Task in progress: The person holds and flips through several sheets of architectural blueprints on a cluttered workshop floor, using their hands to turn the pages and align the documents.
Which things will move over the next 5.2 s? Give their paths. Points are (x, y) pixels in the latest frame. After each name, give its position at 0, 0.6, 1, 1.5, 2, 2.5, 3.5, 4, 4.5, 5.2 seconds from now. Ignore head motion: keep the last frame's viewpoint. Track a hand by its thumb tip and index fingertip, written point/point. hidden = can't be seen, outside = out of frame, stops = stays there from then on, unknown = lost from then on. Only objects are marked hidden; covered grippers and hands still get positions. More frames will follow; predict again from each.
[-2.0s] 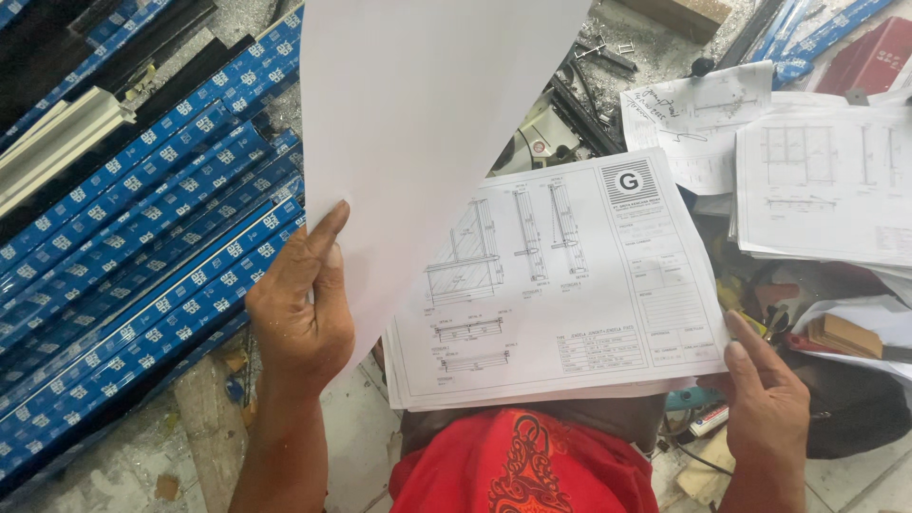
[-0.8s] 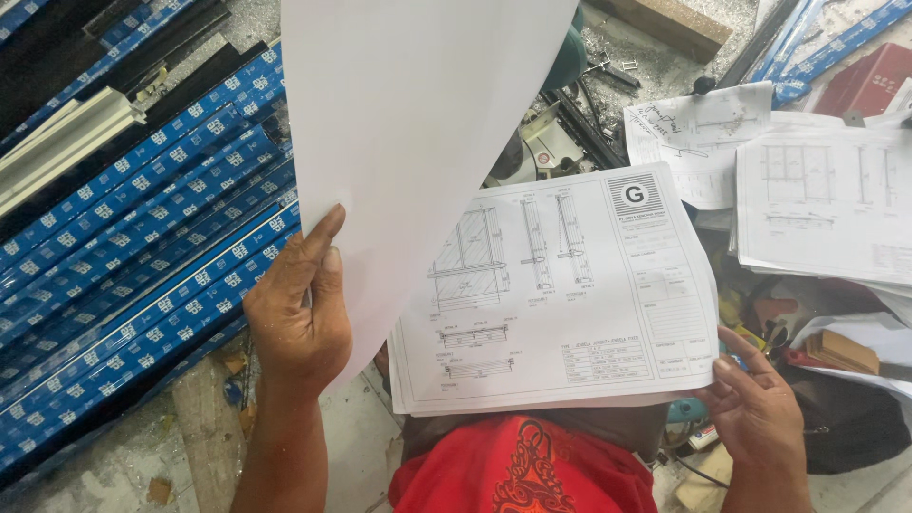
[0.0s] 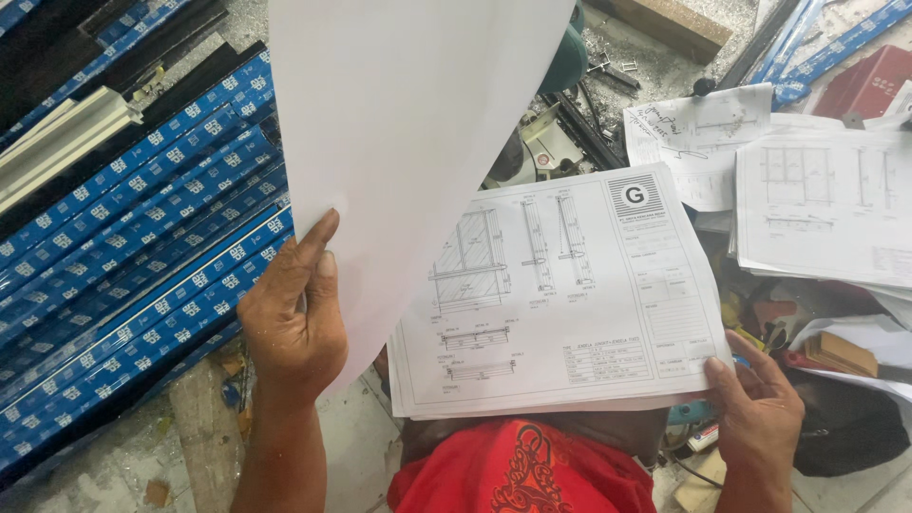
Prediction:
right hand: (710, 361)/(729, 334) (712, 356)/(727, 337) (736, 358)/(732, 339) (745, 363)/(734, 334) (748, 363)/(731, 335) (741, 362)/(738, 339) (739, 369)/(729, 360) (746, 368)/(734, 372) (732, 378)/(733, 368) (715, 369)/(709, 356)

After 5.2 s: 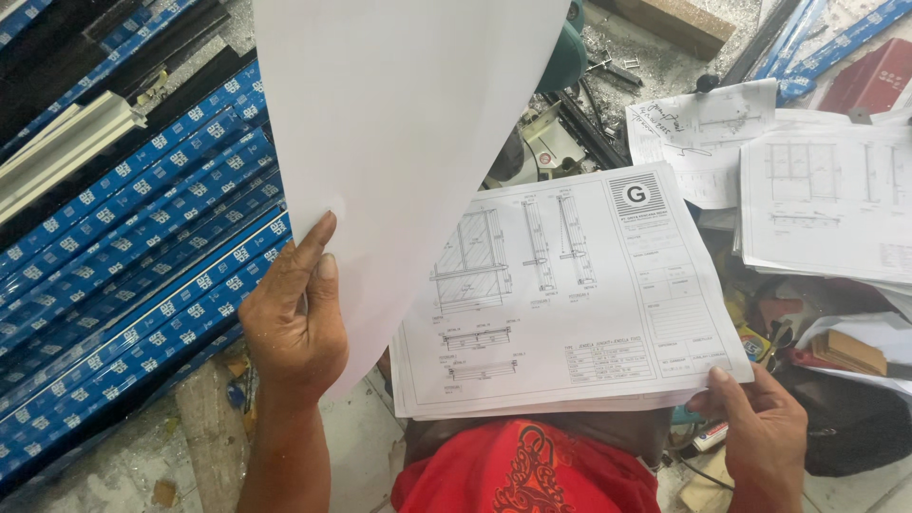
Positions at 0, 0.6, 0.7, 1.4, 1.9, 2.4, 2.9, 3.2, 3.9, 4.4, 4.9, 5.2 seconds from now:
stapled stack of blueprint sheets: (527, 288) (530, 288) (529, 287) (528, 286) (525, 286) (522, 285) (523, 285) (516, 284) (515, 282) (511, 279) (511, 277) (511, 267)
left hand: (328, 261)/(328, 224) (327, 259)/(328, 224) (321, 259)/(322, 223) (335, 261)/(331, 224) (318, 265)/(312, 227) (313, 265)/(303, 228) (310, 265)/(301, 227) (304, 266)/(291, 230) (341, 279)/(304, 236) (362, 288)/(312, 239) (376, 284)/(373, 265) (363, 267)/(363, 249)
right hand: (717, 368)/(710, 355) (717, 374)/(718, 352) (717, 370)/(720, 345) (707, 280)/(691, 256) (669, 122)/(656, 89) (704, 117)/(679, 72) (714, 114)/(692, 69) (713, 102)/(695, 64) (720, 101)/(704, 59) (742, 117)/(719, 77) (733, 119)/(710, 72) (676, 283)/(682, 233)

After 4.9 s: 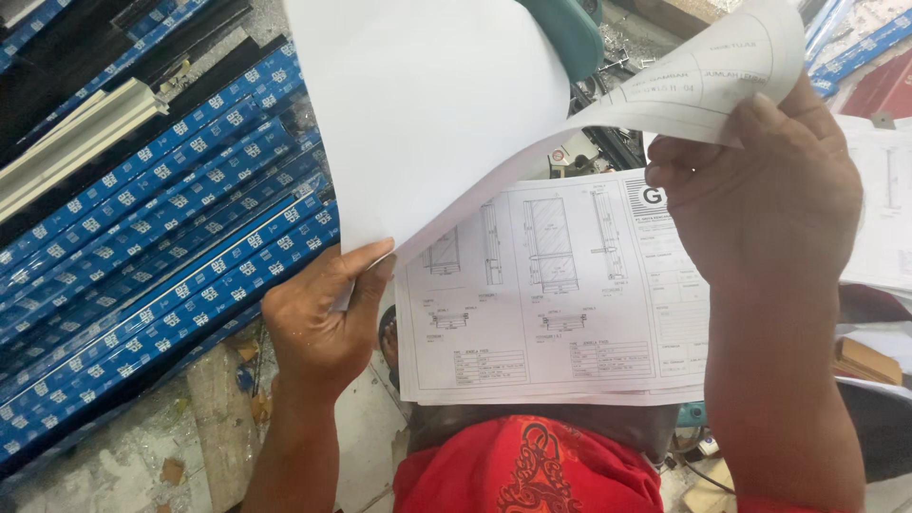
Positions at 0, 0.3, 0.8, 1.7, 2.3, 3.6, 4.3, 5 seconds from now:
stapled stack of blueprint sheets: (522, 262) (522, 255) (527, 261) (528, 264) (533, 263) (533, 262) (530, 267) (528, 285)
left hand: (389, 266)/(386, 247) (377, 249)/(377, 231) (381, 236)/(382, 220) (417, 257)/(418, 242) (473, 315)/(453, 261) (395, 233)/(393, 225) (395, 234)/(394, 229) (399, 251)/(396, 243)
right hand: (750, 108)/(729, 62) (687, 276)/(695, 227) (618, 370)/(715, 348) (709, 318)/(790, 245) (681, 147)/(742, 68) (630, 366)/(712, 342) stops

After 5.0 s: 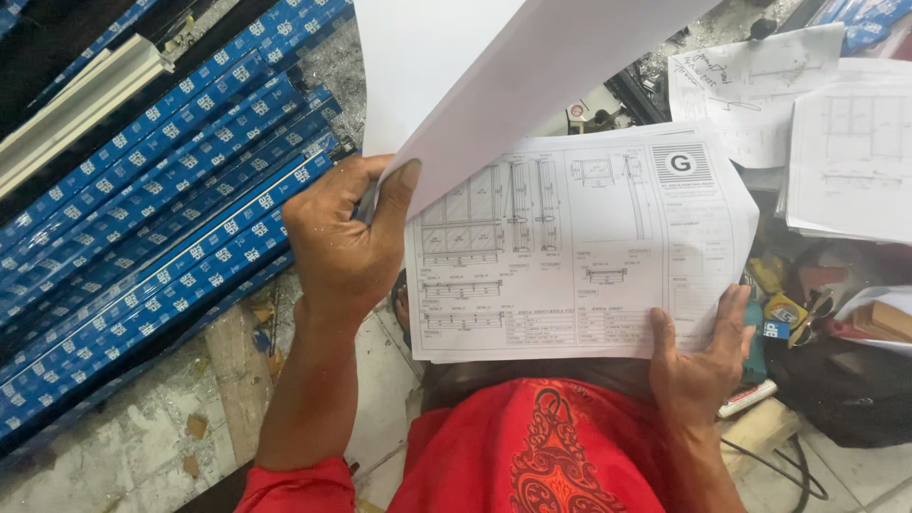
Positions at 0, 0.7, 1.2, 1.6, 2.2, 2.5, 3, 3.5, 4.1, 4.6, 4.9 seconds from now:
stapled stack of blueprint sheets: (549, 225) (548, 226) (547, 225) (548, 225) (547, 227) (546, 227) (544, 226) (545, 223) (558, 218) (567, 240) (562, 226)
left hand: (416, 171)/(412, 166) (418, 178)/(416, 176) (419, 177)/(414, 179) (422, 181)/(416, 178) (422, 179)/(418, 175) (418, 181)/(416, 176) (407, 172)/(402, 170) (408, 175)/(406, 172) (508, 281)/(483, 279) (499, 329)/(490, 275) (399, 227)/(388, 198)
right hand: (658, 313)/(740, 290) (656, 313)/(738, 292) (656, 314)/(737, 291) (656, 313)/(736, 291) (657, 314)/(740, 292) (661, 313)/(743, 290) (660, 313)/(739, 289) (662, 315)/(739, 292) (710, 336)/(737, 260) (642, 312)/(666, 291) (749, 334)/(743, 294)

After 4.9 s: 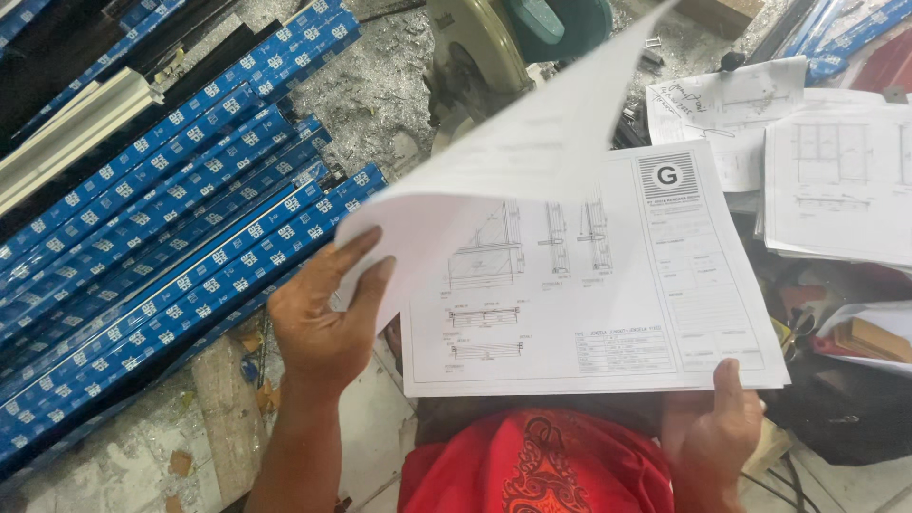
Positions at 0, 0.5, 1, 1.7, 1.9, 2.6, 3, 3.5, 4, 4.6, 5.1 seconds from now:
stapled stack of blueprint sheets: (549, 261) (545, 258) (543, 255) (543, 255) (545, 254) (536, 248) (536, 241) stops
left hand: (388, 268)/(377, 241) (316, 229)/(289, 202) (322, 229)/(298, 204) (325, 230)/(301, 206) (326, 229)/(301, 204) (326, 231)/(306, 207) (327, 229)/(306, 205) (324, 226)/(302, 201) (315, 227)/(294, 204) (311, 228)/(292, 206) (308, 231)/(288, 209)
right hand: (734, 362)/(727, 321) (738, 358)/(764, 343) (757, 348)/(752, 369) (775, 347)/(779, 341) (781, 342)/(797, 315) (816, 162)/(826, 114) (861, 182)/(869, 120) (876, 193)/(875, 150) (893, 185)/(889, 128) (894, 190)/(887, 150) (896, 188)/(871, 180)

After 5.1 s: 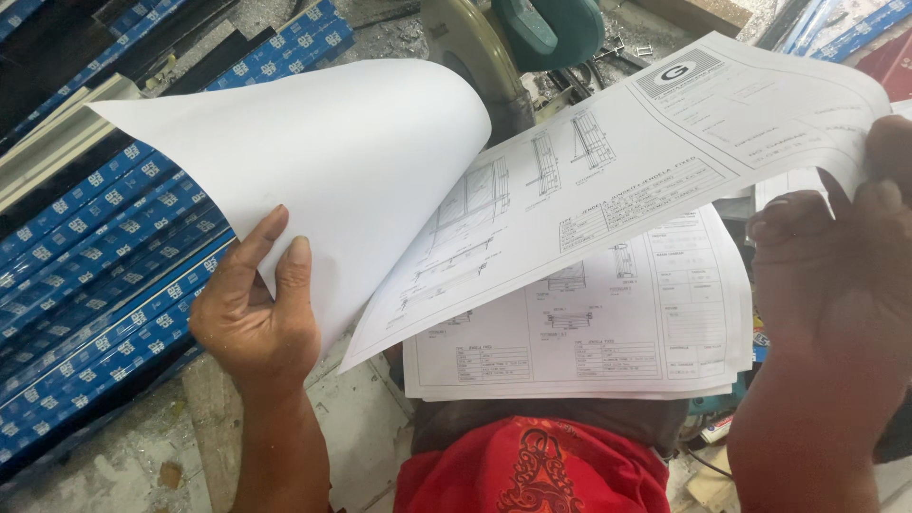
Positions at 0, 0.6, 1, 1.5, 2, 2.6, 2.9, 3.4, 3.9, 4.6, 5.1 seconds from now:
stapled stack of blueprint sheets: (532, 249) (532, 246) (531, 246) (532, 251) (537, 278) (525, 283) (517, 282) (515, 279) (517, 278) (518, 283) (543, 297)
left hand: (298, 241)/(278, 219) (298, 240)/(277, 218) (298, 241)/(277, 220) (293, 242)/(269, 221) (280, 255)/(251, 236) (260, 279)/(224, 261) (238, 288)/(204, 273) (205, 282)/(160, 264) (178, 272)/(125, 251) (189, 218)/(131, 184) (322, 237)/(324, 191)
right hand: (883, 197)/(859, 189) (894, 205)/(888, 130) (892, 207)/(874, 189) (782, 242)/(813, 219) (789, 370)/(778, 340) (550, 221)/(547, 165) (505, 202)/(502, 173) (518, 190)/(515, 177) (523, 187)/(520, 174) (539, 197)/(544, 184) (616, 220)/(616, 197)

